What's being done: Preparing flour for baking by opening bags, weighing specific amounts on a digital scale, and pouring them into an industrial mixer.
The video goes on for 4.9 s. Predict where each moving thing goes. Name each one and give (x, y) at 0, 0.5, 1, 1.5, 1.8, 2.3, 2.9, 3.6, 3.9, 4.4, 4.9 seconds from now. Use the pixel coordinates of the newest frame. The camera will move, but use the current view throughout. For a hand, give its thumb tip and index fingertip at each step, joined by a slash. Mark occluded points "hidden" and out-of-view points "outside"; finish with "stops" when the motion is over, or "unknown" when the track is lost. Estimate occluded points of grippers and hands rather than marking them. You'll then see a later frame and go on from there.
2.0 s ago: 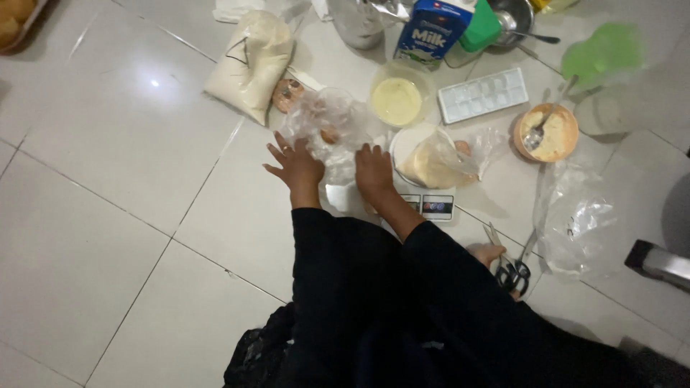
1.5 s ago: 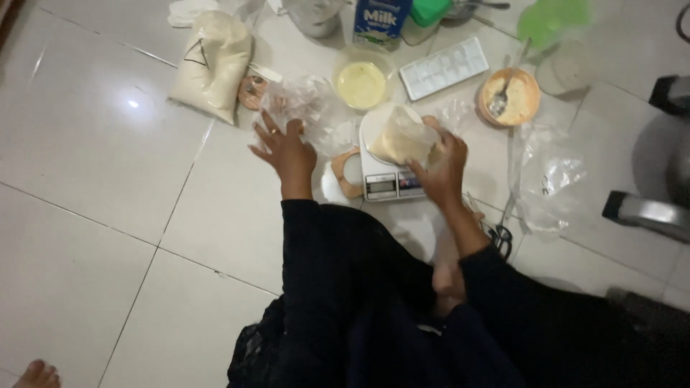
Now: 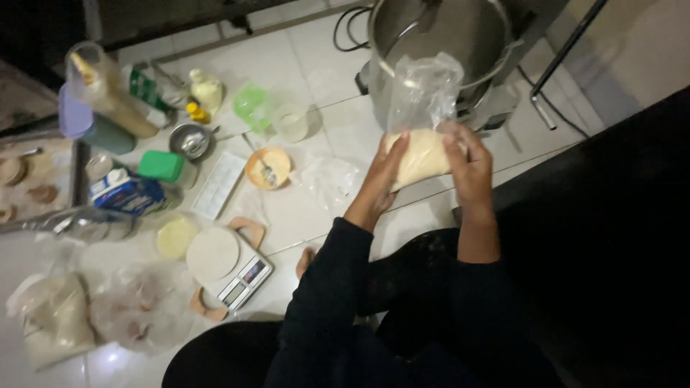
small clear bag of cream-colored flour mix: (420, 140) (503, 95) (491, 72) (485, 72) (478, 65) (473, 65) (465, 66) (468, 65) (471, 75) (466, 68) (471, 72)
left hand: (409, 124)/(391, 125) (509, 91)/(484, 90) (502, 43)/(503, 70) (484, 44)/(499, 50) (491, 39)/(500, 42) (484, 45)/(492, 47) (480, 43)/(492, 46) (482, 35)/(483, 59) (485, 62)/(485, 71) (491, 62)/(495, 60) (483, 61)/(446, 85)
right hand: (448, 135)/(445, 123) (535, 90)/(538, 85) (536, 25)/(527, 32) (512, 19)/(498, 23) (504, 14)/(496, 14) (501, 14)/(491, 14) (499, 23)/(488, 24) (490, 11)/(482, 43) (454, 60)/(473, 63) (473, 44)/(480, 40) (465, 67)/(487, 57)

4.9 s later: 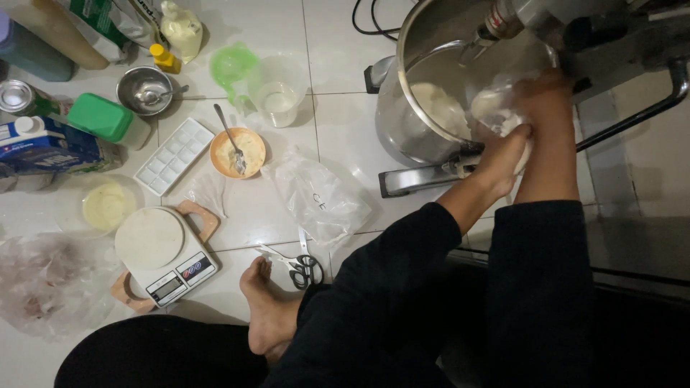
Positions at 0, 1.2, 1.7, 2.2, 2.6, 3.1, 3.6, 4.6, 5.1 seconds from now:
small clear bag of cream-colored flour mix: (499, 110) (510, 119) (504, 112) (510, 115) (507, 107) (505, 115) (524, 83) (541, 116) (433, 178)
left hand: (530, 127)/(473, 128) (538, 133)/(545, 122) (535, 131)/(544, 125) (509, 128)/(521, 124) (520, 129)/(518, 128) (511, 163)/(527, 146) (488, 87)/(496, 80) (526, 80)/(535, 56) (429, 142)/(436, 129)
right hand: (496, 105)/(522, 100) (509, 104)/(526, 101) (519, 89)/(529, 103) (532, 93)/(531, 102) (536, 78)/(534, 93) (513, 91)/(528, 102) (547, 81)/(559, 73) (613, 97)/(599, 89) (481, 132)/(481, 130)

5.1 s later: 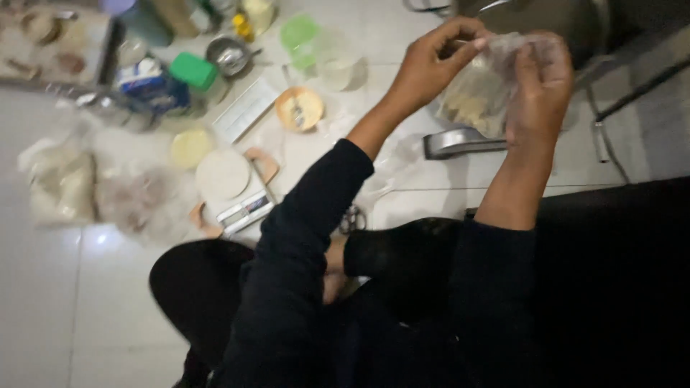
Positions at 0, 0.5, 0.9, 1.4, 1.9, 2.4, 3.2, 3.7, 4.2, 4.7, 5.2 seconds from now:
small clear bag of cream-colored flour mix: (481, 95) (311, 140) (310, 148) (311, 155) (310, 150) (303, 154) (298, 151) stops
clear plastic bag of eggs: (142, 198) (142, 198) (142, 198) (142, 198) (142, 198) (142, 198) (146, 204) (153, 195) (121, 194) (137, 201) (134, 190)
left hand: (481, 45)/(488, 39) (287, 119)/(283, 122) (282, 127)/(279, 124) (281, 141)/(280, 137) (189, 181)/(185, 176) (210, 183)/(206, 177) (148, 188)/(146, 189) (128, 219)/(125, 216) (87, 212)/(53, 205) (161, 187)/(139, 188) (162, 172)/(136, 164)
right hand: (526, 47)/(527, 44) (320, 123)/(315, 124) (304, 128)/(301, 130) (312, 149)/(310, 152) (320, 143)/(317, 142) (306, 144)/(302, 142) (253, 175)/(245, 174) (243, 185)/(234, 185) (257, 191)/(250, 191) (273, 197)/(265, 196) (282, 196)/(275, 195)

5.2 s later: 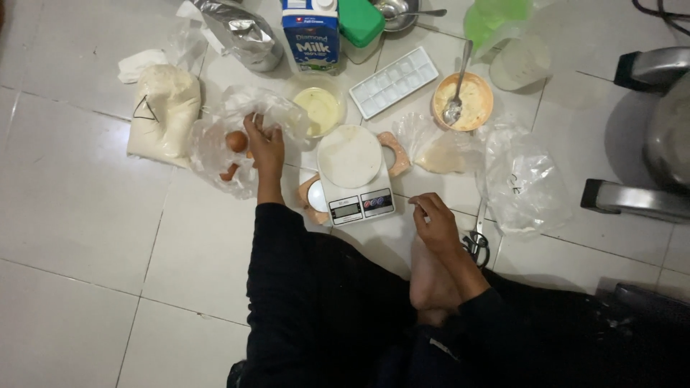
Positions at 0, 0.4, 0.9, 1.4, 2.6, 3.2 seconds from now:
clear plastic bag of eggs: (243, 140) (247, 160) (254, 171) (247, 153) (263, 172) (265, 168)
clear round tub of yellow liquid: (318, 108) (318, 108) (318, 108) (314, 109) (294, 102) (294, 102)
left hand: (275, 128)/(252, 111) (281, 158)/(280, 158) (278, 168)/(275, 163) (261, 128)/(253, 110) (299, 169)/(300, 155) (305, 166)/(303, 150)
right hand: (419, 205)/(410, 201) (476, 193)/(467, 185) (420, 163)/(411, 156) (342, 98)/(345, 88) (385, 146)/(378, 139) (424, 144)/(420, 130)

